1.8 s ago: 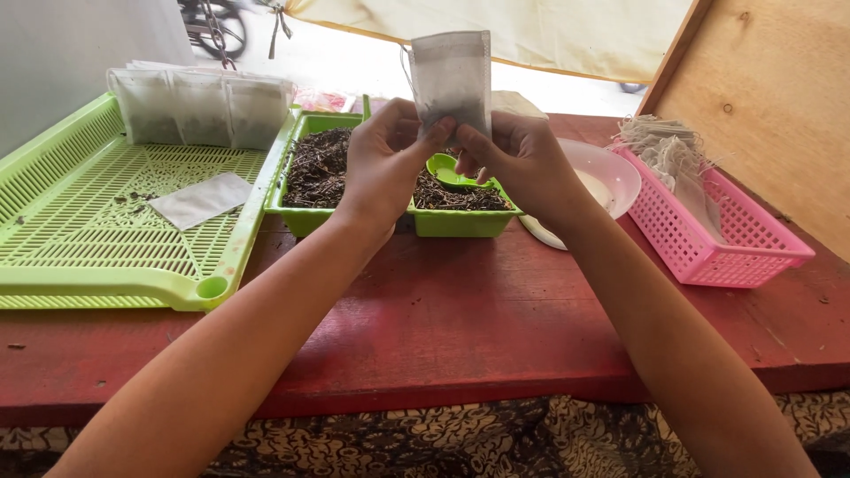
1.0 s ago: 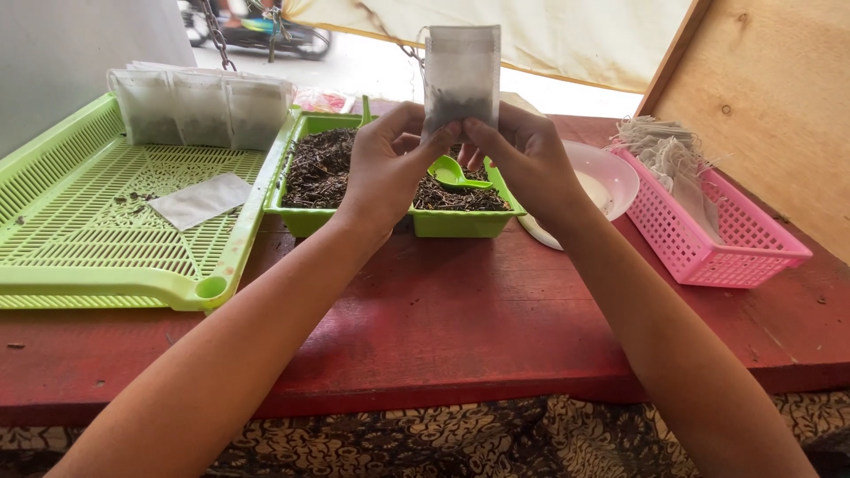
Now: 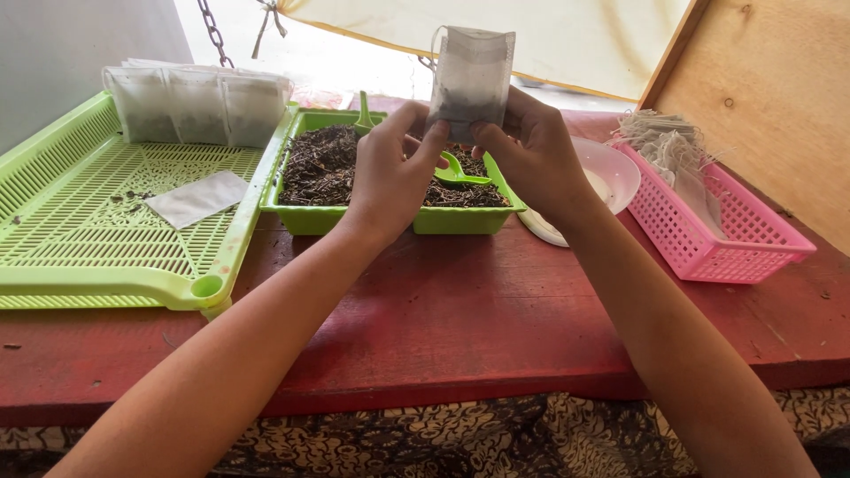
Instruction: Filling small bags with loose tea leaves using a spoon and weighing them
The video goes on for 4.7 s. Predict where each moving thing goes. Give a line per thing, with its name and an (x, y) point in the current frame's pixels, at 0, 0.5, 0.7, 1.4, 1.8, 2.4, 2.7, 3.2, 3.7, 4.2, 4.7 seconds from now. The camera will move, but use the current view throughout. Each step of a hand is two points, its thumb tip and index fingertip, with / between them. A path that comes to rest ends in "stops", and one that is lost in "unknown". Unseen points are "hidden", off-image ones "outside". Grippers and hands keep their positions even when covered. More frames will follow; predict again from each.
white filter bag with tea leaves: (470, 84) (464, 78) (464, 81) (463, 84) (476, 85) (456, 95) (455, 99) (456, 105) (448, 117) (459, 114) (461, 100)
left hand: (446, 122)/(444, 137) (441, 117)/(441, 127) (460, 137)/(445, 132) (460, 132)/(444, 128) (456, 122)/(453, 112) (455, 117)/(442, 128) (452, 119)/(443, 125) (461, 121)/(446, 128) (447, 118)/(435, 87) (459, 113)/(439, 132) (455, 116)/(443, 127)
right hand: (478, 131)/(461, 117) (464, 134)/(461, 133) (464, 136)/(461, 136) (460, 138)/(456, 130) (465, 129)/(458, 127) (466, 117)/(454, 121) (463, 121)/(450, 123) (460, 118)/(451, 109) (449, 129)/(443, 119) (461, 125)/(457, 114) (464, 121)/(457, 94)

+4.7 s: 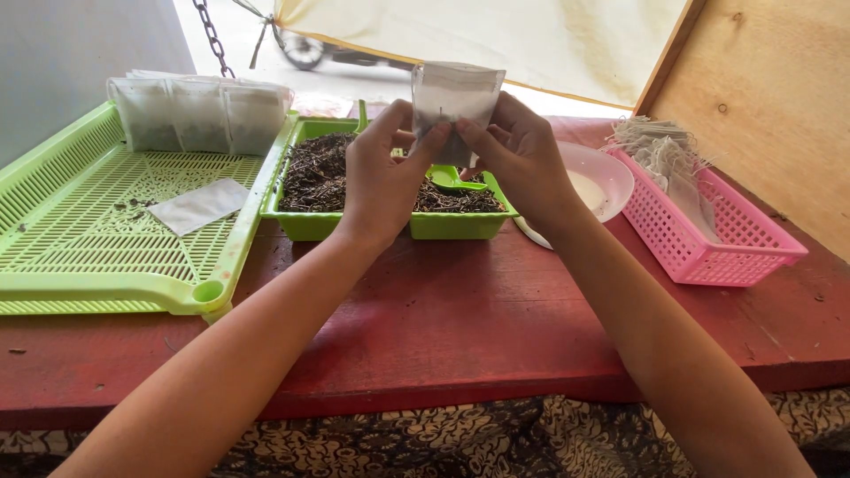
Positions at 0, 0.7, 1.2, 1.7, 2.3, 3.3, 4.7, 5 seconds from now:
white filter bag with tea leaves: (454, 109) (457, 110) (454, 111) (455, 115) (456, 119) (456, 121) stops
left hand: (449, 124)/(437, 135) (452, 125)/(446, 129) (440, 118)/(426, 148) (442, 121)/(424, 148) (439, 137)/(430, 138) (439, 126)/(429, 139) (441, 140)/(450, 138) (438, 137)/(436, 138)
right hand: (458, 129)/(452, 102) (469, 118)/(462, 120) (469, 117)/(469, 134) (464, 123)/(466, 133) (462, 128)/(463, 130) (460, 128)/(461, 135) (458, 135)/(450, 132) (450, 130)/(446, 132)

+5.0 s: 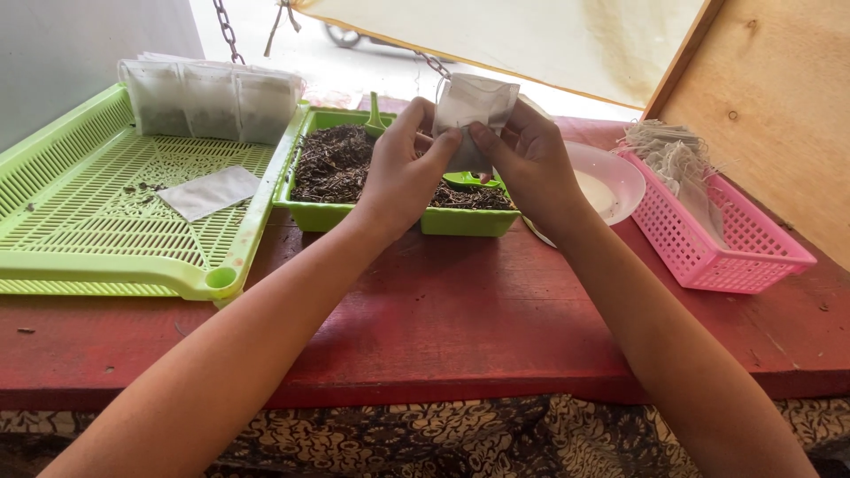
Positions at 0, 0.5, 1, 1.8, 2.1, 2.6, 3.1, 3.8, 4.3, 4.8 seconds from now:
white filter bag with tea leaves: (473, 121) (474, 117) (480, 125) (468, 125) (465, 129) (477, 105) (473, 93) (465, 99) (477, 98) (483, 95)
left hand: (456, 132)/(453, 132) (450, 126)/(448, 126) (469, 133)/(467, 137) (457, 133)/(452, 128) (454, 129)/(450, 121) (462, 127)/(453, 136) (464, 120)/(452, 124) (453, 109)/(449, 117) (462, 115)/(450, 123) (476, 129)/(461, 120)
right hand: (469, 124)/(465, 126) (471, 121)/(472, 126) (483, 123)/(471, 119) (467, 132)/(463, 118) (463, 136)/(462, 123) (483, 115)/(477, 98) (473, 136)/(490, 102) (470, 125)/(465, 117) (477, 118)/(473, 111) (480, 120)/(483, 124)

